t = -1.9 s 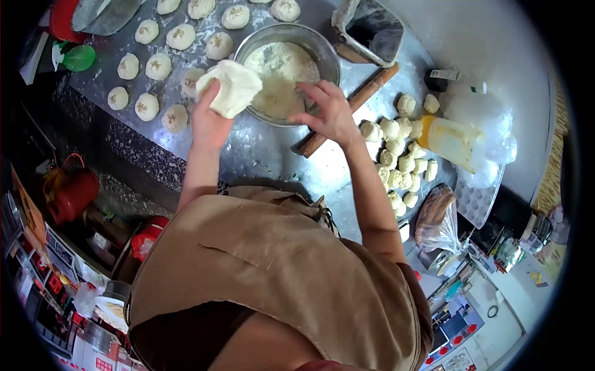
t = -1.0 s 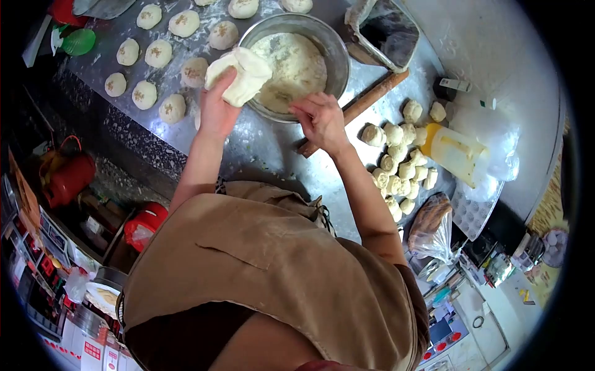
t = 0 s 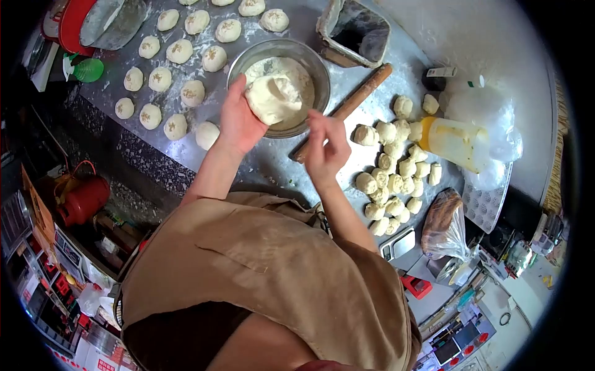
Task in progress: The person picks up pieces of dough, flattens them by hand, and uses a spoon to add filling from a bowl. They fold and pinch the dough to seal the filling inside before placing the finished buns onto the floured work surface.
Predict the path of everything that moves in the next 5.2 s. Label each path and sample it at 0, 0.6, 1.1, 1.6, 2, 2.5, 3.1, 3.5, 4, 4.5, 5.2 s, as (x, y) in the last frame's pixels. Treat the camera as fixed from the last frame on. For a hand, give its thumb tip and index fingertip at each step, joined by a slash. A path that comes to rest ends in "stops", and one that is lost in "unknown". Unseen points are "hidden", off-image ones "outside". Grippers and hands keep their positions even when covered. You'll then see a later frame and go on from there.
white dough piece: (272, 99) (274, 112) (275, 123) (319, 182) (340, 225) (355, 230) (364, 219) (370, 230) (361, 236) (353, 241) (313, 236)
metal spoon: (296, 100) (301, 100) (269, 78) stops
right hand: (310, 123)/(314, 114) (299, 143)/(303, 130) (308, 130)/(300, 119) (336, 180)/(341, 175) (349, 223)/(355, 220) (354, 224)/(360, 219) (360, 220)/(367, 224) (366, 225)/(374, 225) (362, 229)/(371, 229) (359, 237)/(372, 234) (315, 239)/(316, 238)

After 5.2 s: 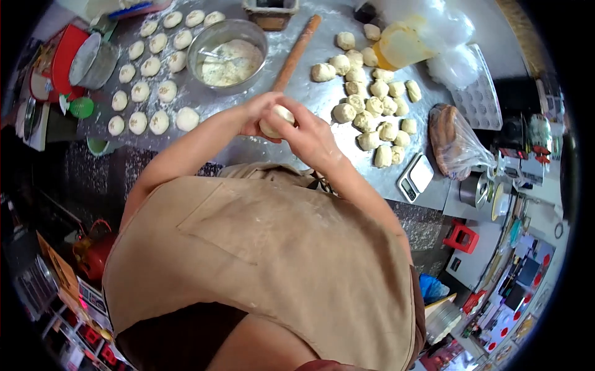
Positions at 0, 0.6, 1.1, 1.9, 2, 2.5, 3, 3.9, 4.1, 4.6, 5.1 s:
white dough piece: (277, 122) (154, 110) (171, 99) (204, 82) stops
white dough piece: (323, 72) (323, 72) (323, 72) (323, 72) (323, 72) (323, 72) (329, 73) (341, 78) (344, 82) (375, 67) (361, 74)
steel bowl of filling: (228, 56) (228, 56) (228, 56) (234, 53) (249, 66) (324, 154) (321, 136) (332, 135) stops
wooden rolling pin: (295, 56) (295, 56) (295, 56) (280, 56) (291, 49) stops
left hand: (289, 98)/(295, 117) (203, 109)/(204, 109) (198, 82)/(199, 77) (209, 85)/(210, 80) (214, 92)/(216, 84) (310, 84)/(300, 73) (330, 76)/(322, 66) (328, 36)/(327, 60) (332, 34)/(346, 53) (348, 41)/(344, 18) (372, 71)/(376, 50)
right hand: (285, 132)/(281, 122) (212, 143)/(202, 121) (272, 109)/(270, 106) (272, 94)/(287, 88) (292, 92)/(292, 91) (352, 174)/(350, 169) (355, 143)/(359, 139) (380, 71)/(360, 73) (390, 67)/(357, 68) (401, 70)/(377, 51) (360, 71)/(365, 59)

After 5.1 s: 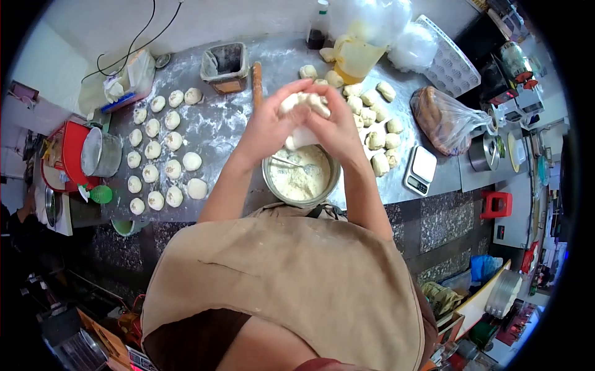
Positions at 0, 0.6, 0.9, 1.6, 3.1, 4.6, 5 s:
white dough piece: (303, 109) (301, 103) (298, 103) (294, 105) (292, 109) (259, 167) (261, 164)
metal spoon: (292, 164) (292, 164) (292, 164) (292, 164) (292, 164) (317, 163) (311, 172)
left hand: (305, 105)/(306, 83) (295, 93)/(294, 74) (295, 98)/(290, 76) (296, 104)/(294, 94) (290, 106)/(286, 95) (252, 160)/(258, 155) unknown
right hand: (301, 108)/(304, 94) (315, 101)/(312, 88) (311, 101)/(308, 91) (300, 104)/(303, 94) (303, 105)/(303, 96) (312, 167)/(314, 166) (294, 189)/(292, 185)

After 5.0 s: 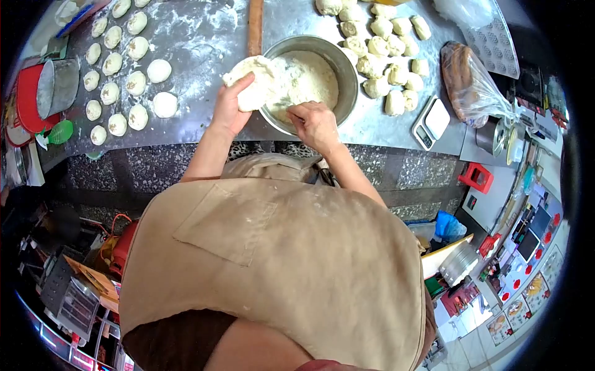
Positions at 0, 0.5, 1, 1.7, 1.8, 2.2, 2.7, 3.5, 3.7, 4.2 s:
white dough piece: (253, 79) (259, 75) (306, 87) (292, 69) (289, 68) (283, 61) (301, 71) (301, 73) (296, 83) (306, 65)
metal spoon: (317, 96) (303, 107) (326, 84) (326, 87) (316, 88) (313, 97) (315, 110) stops
right hand: (293, 115)/(292, 110) (318, 103)/(315, 108) (352, 115)/(353, 110) (347, 136)/(353, 130) (338, 139)/(339, 133) (336, 121)/(325, 106) (328, 82)/(332, 74) (327, 78)/(327, 68) (320, 83)/(320, 73) (331, 76)/(333, 68)

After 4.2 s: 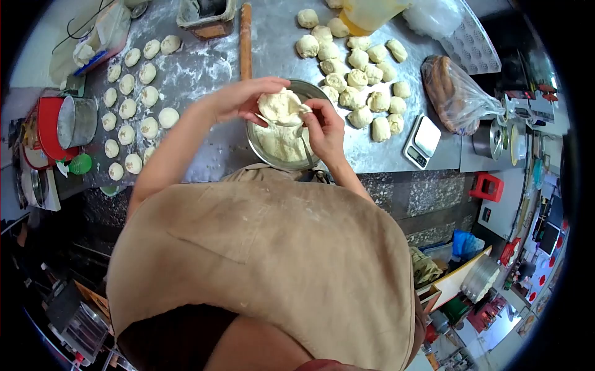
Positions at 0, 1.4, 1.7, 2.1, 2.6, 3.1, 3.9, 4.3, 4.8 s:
white dough piece: (282, 107) (282, 100) (288, 101) (280, 109) (275, 121) (263, 121) (178, 99) (174, 85) (172, 89)
left hand: (279, 94)/(291, 90) (276, 100)/(282, 88) (277, 99)/(282, 82) (269, 86)/(290, 93) (278, 92)/(287, 109) (252, 89)/(279, 99) (183, 94)/(175, 92) (183, 78)/(169, 77) (214, 74)/(195, 61)
right hand: (304, 113)/(305, 106) (295, 111)/(296, 99) (298, 105)/(300, 97) (289, 115)/(292, 107) (288, 128)/(283, 122) (277, 119)/(275, 114) (189, 125)/(185, 107) (288, 48)/(291, 39) (308, 42)/(309, 39)

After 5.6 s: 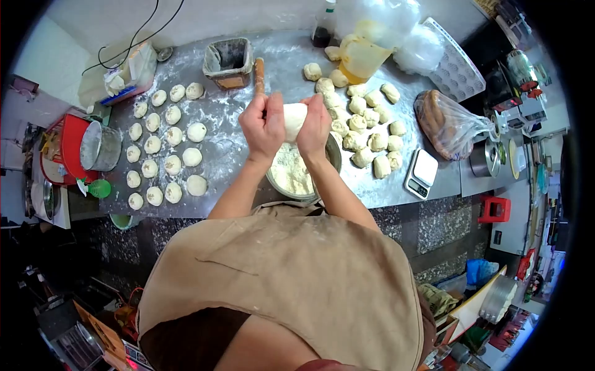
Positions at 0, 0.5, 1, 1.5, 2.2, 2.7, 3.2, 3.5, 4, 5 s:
white dough piece: (293, 122) (308, 114) (297, 120) (294, 120) (297, 130) (295, 111) (299, 116) (271, 109) (290, 111) (297, 117)
left hand: (274, 94)/(275, 112) (280, 119)/(282, 110) (304, 125)/(292, 100) (284, 101)/(289, 94) (275, 94)/(289, 112) (279, 99)/(291, 110) (260, 125)/(267, 101) (259, 107)/(266, 93) (285, 106)/(281, 89) (291, 108)/(287, 91)
right hand: (317, 96)/(300, 106) (340, 104)/(304, 97) (317, 114)/(300, 104) (306, 115)/(294, 108) (323, 101)/(303, 113) (332, 100)/(302, 97) (324, 105)/(307, 102) (317, 112)/(305, 103) (300, 116)/(299, 104) (311, 110)/(309, 97)

